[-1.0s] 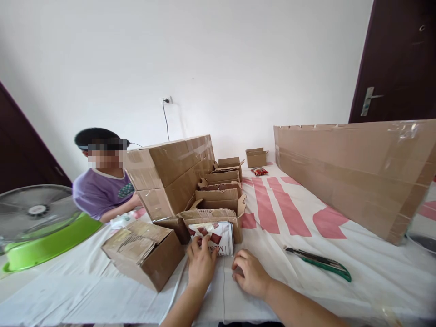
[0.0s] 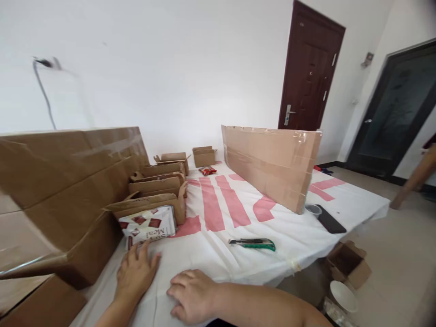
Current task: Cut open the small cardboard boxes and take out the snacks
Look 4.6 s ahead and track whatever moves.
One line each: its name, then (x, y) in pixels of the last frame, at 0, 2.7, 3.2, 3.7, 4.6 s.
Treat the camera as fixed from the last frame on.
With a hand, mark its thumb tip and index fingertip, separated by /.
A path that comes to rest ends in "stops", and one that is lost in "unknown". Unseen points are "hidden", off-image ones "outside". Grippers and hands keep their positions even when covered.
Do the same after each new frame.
small taped cardboard box: (34, 304) (34, 304) (117, 284) (167, 271) (173, 272)
green utility knife: (253, 243) (253, 243) (243, 248) (255, 244) (178, 242)
right hand: (170, 320)/(168, 297) (359, 195)/(360, 193) (238, 253)/(236, 248) (267, 250)/(258, 241) (194, 247)/(186, 236)

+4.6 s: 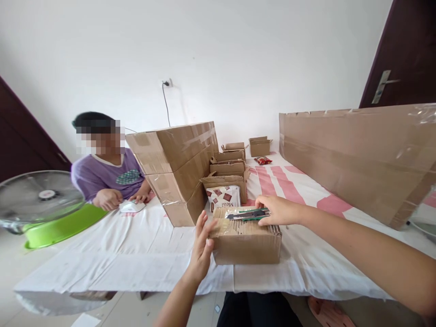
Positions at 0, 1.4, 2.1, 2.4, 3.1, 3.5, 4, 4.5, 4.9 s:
green utility knife: (249, 214) (271, 214) (276, 217) (285, 206) (334, 239) stops
left hand: (211, 239)/(215, 225) (212, 237)/(219, 236) (213, 236)/(220, 235) (211, 236)/(218, 235) (212, 236)/(219, 235) (213, 235)/(220, 234) (216, 234)/(222, 233) unknown
right hand: (263, 222)/(256, 212) (286, 204)/(272, 209) (291, 203)/(282, 211) (301, 197)/(285, 200) (288, 214)/(282, 216) (264, 225)/(263, 232) (327, 220)/(323, 223) (382, 280)/(373, 270) (383, 278)/(367, 269)

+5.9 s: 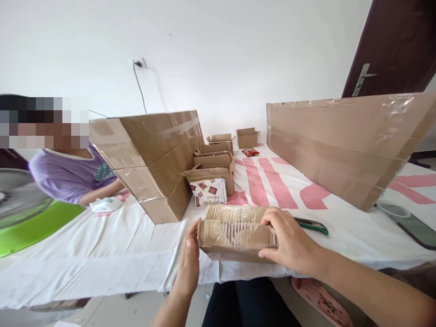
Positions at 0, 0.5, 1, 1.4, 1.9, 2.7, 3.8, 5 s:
small taped cardboard box: (237, 233) (238, 235) (243, 229) (242, 231) (242, 234) (242, 233) (243, 235) (206, 222)
yellow snack box: hidden (241, 227) (241, 227) (241, 227) (241, 227) (241, 227) (244, 234) (238, 197)
left hand: (190, 238)/(200, 220) (211, 243)/(211, 236) (211, 242)/(210, 238) (211, 241)/(210, 236) (211, 241)/(210, 236) (211, 241)/(210, 235) (210, 243)/(209, 236) (178, 240)/(178, 233)
right hand: (262, 247)/(263, 229) (259, 271)/(257, 248) (260, 228)/(257, 209) (257, 237)/(258, 225) (254, 237)/(262, 228) (272, 250)/(270, 234) (270, 246)/(260, 231) (254, 208)/(254, 184)

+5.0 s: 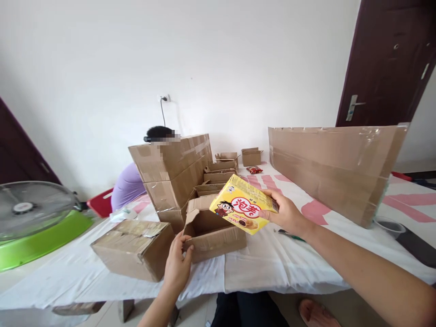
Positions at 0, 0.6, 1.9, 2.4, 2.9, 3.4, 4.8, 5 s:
open small cardboard box: (210, 189) (210, 189) (210, 189) (210, 189) (210, 189) (210, 189) (219, 181) (219, 181)
small taped cardboard box: (214, 233) (211, 211) (211, 211) (211, 211) (211, 211) (211, 211) (212, 207) (212, 207)
yellow snack box: (244, 205) (228, 187) (245, 256) (224, 240) (214, 237) (207, 239) (208, 231) (208, 231)
left hand: (191, 246)/(191, 240) (222, 186)/(218, 182) (237, 275)/(231, 255) (215, 235)/(211, 232) (203, 235)/(198, 230) (206, 238)/(205, 239) (214, 243)/(214, 240) (212, 239)/(213, 240)
right hand: (257, 214)/(257, 195) (245, 183)/(250, 170) (255, 265)/(251, 238) (231, 244)/(229, 229) (231, 248)/(233, 224) (236, 250)/(233, 238) (235, 253)/(232, 246) (235, 253)/(233, 246)

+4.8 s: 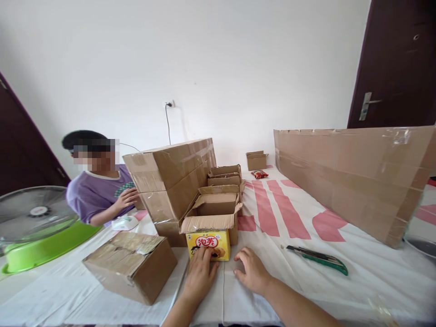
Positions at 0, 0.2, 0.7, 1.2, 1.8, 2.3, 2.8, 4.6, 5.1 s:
open small cardboard box: (219, 190) (219, 190) (220, 188) (221, 183) (223, 177) stops
open small cardboard box: (224, 180) (224, 180) (225, 179) (226, 174) (227, 170) stops
small taped cardboard box: (213, 218) (213, 218) (212, 215) (216, 206) (218, 196) stops
taped cardboard box with torn top: (131, 264) (131, 264) (131, 264) (131, 264) (131, 264) (131, 264) (131, 264) hidden (226, 257)
yellow snack box: (208, 245) (208, 245) (206, 241) (212, 227) (215, 213) (215, 210) stops
left hand: (214, 260)/(214, 256) (212, 255)/(214, 256) (210, 252)/(212, 252) (218, 241)/(219, 235) (225, 232)/(221, 223) (226, 229)/(221, 219) (225, 226)/(221, 220) unknown
right hand: (238, 273)/(234, 264) (238, 273)/(234, 264) (237, 274)/(234, 267) (236, 274)/(233, 267) (235, 276)/(232, 268) (234, 276)/(232, 269) (235, 275)/(233, 268) (239, 253)/(236, 254) unknown

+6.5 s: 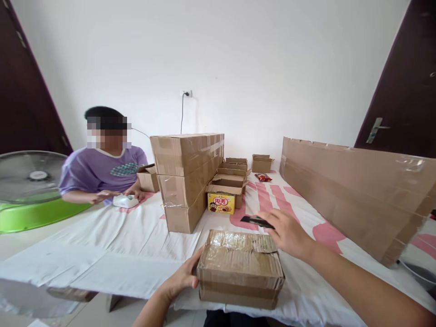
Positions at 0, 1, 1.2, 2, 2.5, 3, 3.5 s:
green utility knife: (260, 222) (231, 235) (234, 235) (284, 234) (293, 223) (285, 217) (229, 235)
left hand: (191, 284)/(214, 241) (194, 290)/(210, 236) (198, 291)/(211, 238) (206, 296)/(212, 243) stops
right hand: (269, 228)/(256, 214) (235, 232)/(222, 233) (236, 232)/(224, 232) (281, 233)/(268, 237) (288, 226)/(277, 231) (290, 215)/(280, 214) (230, 240)/(220, 234)

